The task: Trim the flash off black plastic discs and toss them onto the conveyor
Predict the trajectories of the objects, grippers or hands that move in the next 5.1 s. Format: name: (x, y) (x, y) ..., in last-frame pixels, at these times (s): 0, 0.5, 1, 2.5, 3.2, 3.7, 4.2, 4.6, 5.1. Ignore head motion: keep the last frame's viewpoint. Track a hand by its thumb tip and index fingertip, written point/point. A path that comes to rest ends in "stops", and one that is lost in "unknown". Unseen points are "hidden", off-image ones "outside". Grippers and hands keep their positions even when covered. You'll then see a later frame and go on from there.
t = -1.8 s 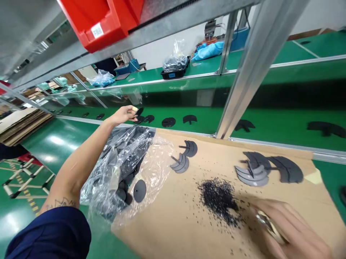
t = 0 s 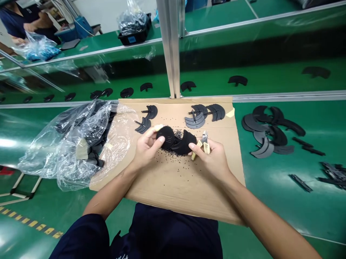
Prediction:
yellow-handled flush cutters: (204, 145) (198, 149) (196, 149) (194, 158) (196, 150) (188, 155) (199, 149) (190, 154) (186, 158)
black curved plastic piece with stem: (187, 142) (178, 145) (177, 146) (176, 154) (179, 150) (178, 157) (175, 152) (179, 159) (180, 161)
black plastic disc: (167, 137) (173, 145) (173, 145) (174, 155) (176, 151) (176, 158) (172, 153) (175, 160) (176, 162)
left hand: (164, 136)/(167, 126) (173, 142)/(172, 132) (173, 142)/(175, 137) (175, 154)/(180, 144) (177, 154)/(177, 146) (178, 160)/(182, 153) (173, 152)/(177, 150) (175, 155)/(175, 157) (177, 161)/(174, 161)
right hand: (186, 142)/(194, 149) (181, 146)/(187, 153) (183, 146)/(185, 149) (185, 153)/(178, 151) (190, 147)/(185, 143) (191, 147)/(189, 152) (194, 146)/(191, 147) (191, 149)/(187, 151) (186, 148)/(187, 154)

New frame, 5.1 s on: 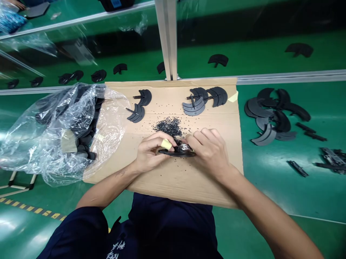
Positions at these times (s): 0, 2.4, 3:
yellow-handled flush cutters: (185, 147) (194, 137) (179, 152)
black curved plastic piece with stem: hidden (100, 55) (162, 145)
left hand: (176, 152)/(172, 152) (89, 59)/(92, 57) (114, 119)/(121, 116)
right hand: (185, 137)/(187, 143) (191, 134)/(181, 121) (179, 146)/(169, 148)

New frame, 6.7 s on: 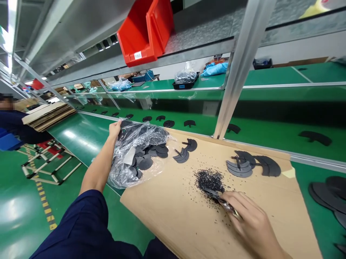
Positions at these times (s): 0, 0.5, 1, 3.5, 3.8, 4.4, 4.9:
yellow-handled flush cutters: (229, 208) (229, 212) (227, 213) (235, 209) (235, 205) (245, 213) (260, 217)
clear plastic bag of black discs: (138, 151) (133, 151) (137, 155) (126, 149) stops
black curved plastic piece with stem: (212, 194) (212, 198) (213, 203) (215, 191) (213, 188) (220, 207) (236, 205)
black plastic disc: hidden hidden hidden (182, 226) (182, 226) (180, 224) (219, 196)
black curved plastic piece with stem: hidden hidden hidden (163, 110) (186, 142) (184, 146) (184, 146)
left hand: (125, 120)/(123, 121) (95, 90)/(103, 94) (135, 121)/(132, 120) (160, 112)/(160, 113) (175, 137)/(175, 137) (175, 229)/(179, 231) (230, 212)/(222, 193)
right hand: (232, 201)/(219, 196) (230, 204)/(218, 200) (231, 209)/(216, 204) (234, 202)/(223, 195) (223, 198)/(220, 195) (222, 207)/(234, 216) (241, 205)/(232, 195)

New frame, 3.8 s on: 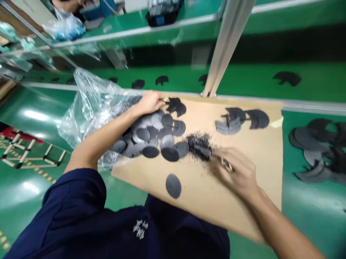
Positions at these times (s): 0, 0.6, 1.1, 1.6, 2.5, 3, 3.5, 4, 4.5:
yellow-handled flush cutters: (225, 165) (235, 172) (251, 175) (240, 167) (236, 168) (236, 172) (234, 182) (228, 179) (229, 178)
black curved plastic piece with stem: (203, 152) (210, 170) (226, 167) (217, 162) (213, 160) (212, 161) (211, 171) (208, 169) (205, 166)
black plastic disc: (174, 186) (172, 185) (210, 158) (190, 139) (202, 157) (204, 158) (204, 169) (202, 168) (200, 164)
left hand: (160, 100)/(160, 101) (167, 191)/(172, 191) (220, 175)/(212, 155) (192, 137)/(201, 134) (204, 154)/(198, 149) (204, 158)/(206, 152) (211, 175)/(216, 162) (209, 173)/(217, 163) (209, 173)/(214, 160)
right hand: (214, 159)/(210, 158) (212, 172)/(223, 174) (233, 169)/(223, 156) (217, 159)/(225, 162) (212, 162)/(219, 164) (214, 164)/(218, 163) (222, 170)/(213, 169) (213, 169)/(210, 169) (210, 169)/(208, 169)

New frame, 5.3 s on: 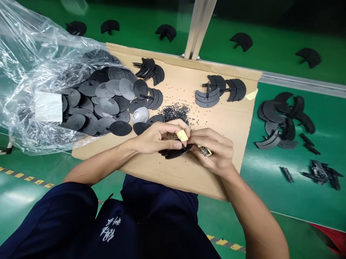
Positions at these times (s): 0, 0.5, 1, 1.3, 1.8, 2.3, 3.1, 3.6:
yellow-handled flush cutters: (204, 150) (210, 137) (194, 139) (194, 137) (203, 146) (197, 141) (194, 141) (205, 135)
black curved plastic piece with stem: (178, 150) (179, 133) (184, 140) (183, 137) (187, 135) (188, 144) (188, 145) (181, 122)
black plastic disc: (174, 151) (175, 133) (180, 139) (179, 137) (182, 133) (184, 144) (184, 145) (177, 122)
left hand: (186, 146)/(184, 146) (187, 140)/(188, 130) (188, 146)/(193, 136) (188, 144)/(190, 132) (180, 130)/(189, 125) (183, 141)/(192, 135) (184, 144)/(192, 137) (174, 117)/(176, 113)
right hand: (190, 144)/(184, 141) (199, 132)/(193, 125) (197, 129)/(194, 134) (200, 130)/(195, 134) (197, 137)/(190, 136) (198, 131)/(195, 133) (196, 131)/(195, 138) (208, 129)/(202, 132)

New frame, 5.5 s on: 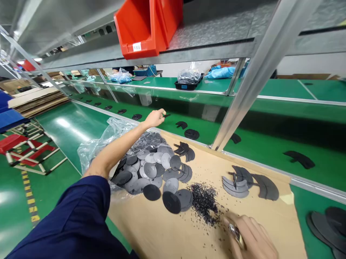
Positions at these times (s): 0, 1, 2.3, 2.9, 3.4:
yellow-handled flush cutters: (235, 233) (241, 252) (239, 252) (241, 256) outside
black curved plastic piece with stem: (167, 115) (214, 235) (215, 231) (214, 233) (213, 242)
black plastic disc: (171, 202) (179, 208) (207, 226) (207, 231) (205, 237)
left hand: (164, 119)/(165, 116) (168, 209)/(163, 208) (205, 221)/(208, 211) (204, 228)/(208, 221) (209, 243)/(219, 231)
right hand: (229, 224)/(222, 214) (218, 233)/(238, 258) (216, 233)/(220, 240) (214, 236)/(217, 226) (216, 243)/(213, 242)

